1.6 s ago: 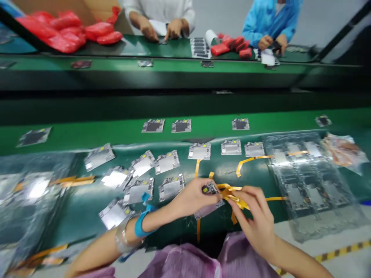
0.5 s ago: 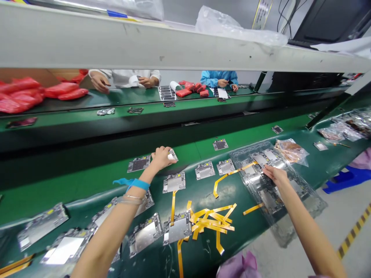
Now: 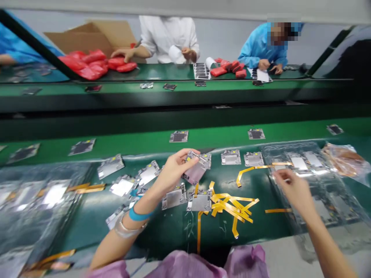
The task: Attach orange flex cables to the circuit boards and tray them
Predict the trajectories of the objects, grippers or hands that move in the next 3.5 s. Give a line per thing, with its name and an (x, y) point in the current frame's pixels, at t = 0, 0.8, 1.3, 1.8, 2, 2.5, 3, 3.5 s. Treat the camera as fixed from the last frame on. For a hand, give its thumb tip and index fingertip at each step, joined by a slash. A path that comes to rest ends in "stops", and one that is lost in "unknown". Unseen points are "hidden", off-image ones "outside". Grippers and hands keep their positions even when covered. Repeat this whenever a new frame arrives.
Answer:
circuit board with silver shield: (196, 166) (198, 202) (208, 204) (203, 207) (203, 212) (203, 215) stops
orange flex cable: hidden hidden hidden (233, 206) (228, 209) (228, 214) stops
left hand: (199, 158)/(199, 153) (210, 202)/(209, 192) (217, 208)/(217, 198) (220, 203)/(216, 199) (221, 209)/(219, 210) (219, 216)/(219, 214) (219, 216)/(221, 214) (219, 216)/(222, 212)
right hand: (271, 174)/(274, 178) (228, 185)/(228, 182) (224, 202)/(225, 205) (230, 211)/(229, 202) (225, 208)/(231, 219) (225, 217)/(230, 227) (225, 220)/(230, 226) (223, 218)/(229, 224)

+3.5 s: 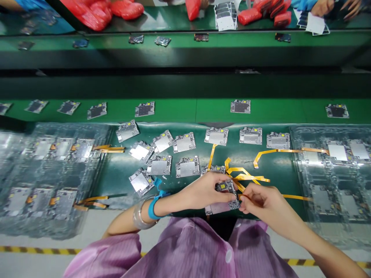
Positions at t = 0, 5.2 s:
circuit board with silver shield: (145, 109) (210, 104)
left hand: (237, 197)/(239, 193) (211, 113)/(210, 107)

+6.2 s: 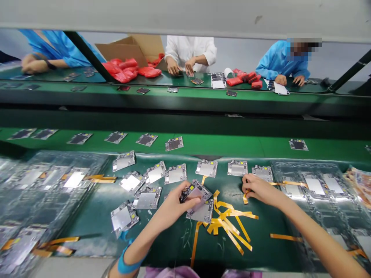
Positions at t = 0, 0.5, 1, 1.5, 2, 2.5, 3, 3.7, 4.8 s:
circuit board with silver shield: (196, 196) (204, 209) (209, 221) (194, 225) (196, 226) (196, 227) (198, 230) (197, 234) (219, 226)
orange flex cable: (248, 190) (240, 198) (238, 216) (237, 218) (236, 226) (237, 232) (232, 234) (228, 234) (238, 239)
left hand: (199, 198)/(195, 194) (213, 213)/(209, 199) (221, 229)/(218, 221) (219, 227)/(217, 220) (220, 230)/(216, 227) (219, 234)/(215, 233) (220, 237)/(217, 235) (216, 236)/(213, 237) (225, 241)/(220, 240)
right hand: (248, 193)/(247, 197) (242, 199)/(242, 200) (227, 216)/(229, 220) (232, 221)/(234, 225) (223, 225)/(226, 237) (223, 232)/(227, 244) (224, 236)/(229, 248) (220, 237)/(226, 250) (229, 239)/(229, 249)

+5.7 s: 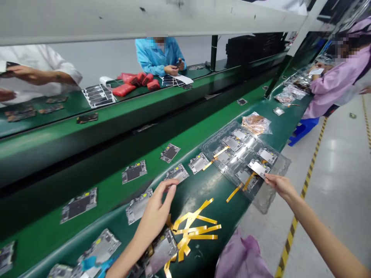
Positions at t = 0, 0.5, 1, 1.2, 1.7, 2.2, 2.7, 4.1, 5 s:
circuit board with silver shield: (134, 171) (134, 171) (153, 159) (151, 150) (154, 222) (181, 230) (179, 233) (175, 257) (177, 237)
orange flex cable: hidden hidden hidden hidden (172, 220) (165, 230) (173, 229) (171, 245) (183, 229)
left hand: (174, 184)/(178, 182) (149, 166)/(147, 163) (153, 168)/(147, 158) (149, 159)/(141, 159) (134, 244)/(123, 243) (164, 250)/(149, 261) (163, 240)/(162, 238) (169, 260)/(157, 271) (181, 238)/(179, 240)

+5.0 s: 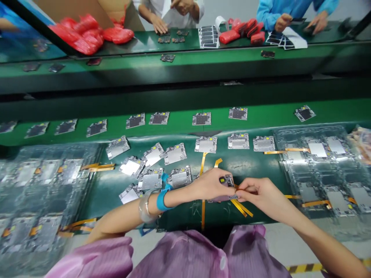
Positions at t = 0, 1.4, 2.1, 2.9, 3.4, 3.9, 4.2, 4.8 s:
circuit board with silver shield: (224, 187) (293, 154) stops
circuit board with silver shield: (202, 119) (202, 119) (231, 119) (247, 189) (226, 199) (205, 181) (195, 172) (193, 172)
orange flex cable: (242, 188) (275, 151) stops
pile of orange flex cables: (241, 206) (241, 206) (241, 206) (241, 206) (241, 206) (231, 190) (245, 181) (244, 175)
left hand: (234, 192)/(230, 192) (222, 153)/(222, 152) (245, 123)/(245, 117) (251, 189)/(236, 190) (229, 192)/(224, 192) unknown
right hand: (236, 193)/(239, 198) (300, 157)/(296, 159) (331, 217)/(319, 227) (258, 188)/(258, 189) (238, 194)/(235, 194) (234, 186)/(234, 191) (229, 181)/(226, 179) (234, 161)/(238, 156)

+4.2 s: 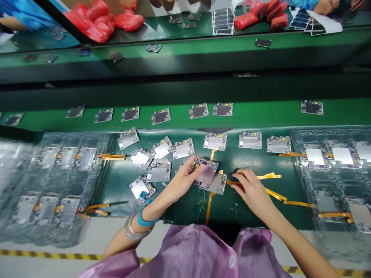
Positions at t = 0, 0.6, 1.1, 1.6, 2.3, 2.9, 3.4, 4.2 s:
circuit board with silver shield: (204, 171) (203, 171) (208, 172) (219, 185) (219, 192) (220, 191) (246, 184) (343, 219)
orange flex cable: hidden (247, 164) (246, 164) (244, 178) (245, 191) (245, 190) (269, 188) (302, 207)
pile of orange flex cables: (255, 184) (254, 176) stops
left hand: (206, 165)/(207, 164) (204, 164)/(206, 164) (209, 166)/(211, 164) (233, 180)/(227, 180) (229, 193)/(227, 190) (231, 195)/(229, 194) (252, 185)/(252, 186) (340, 147)/(333, 142)
right hand: (238, 182)/(235, 179) (245, 161)/(249, 156) (245, 155)/(247, 156) (241, 177)/(241, 176) (235, 189)/(243, 195) (235, 192)/(236, 197) (264, 197)/(265, 189) (337, 226)/(330, 232)

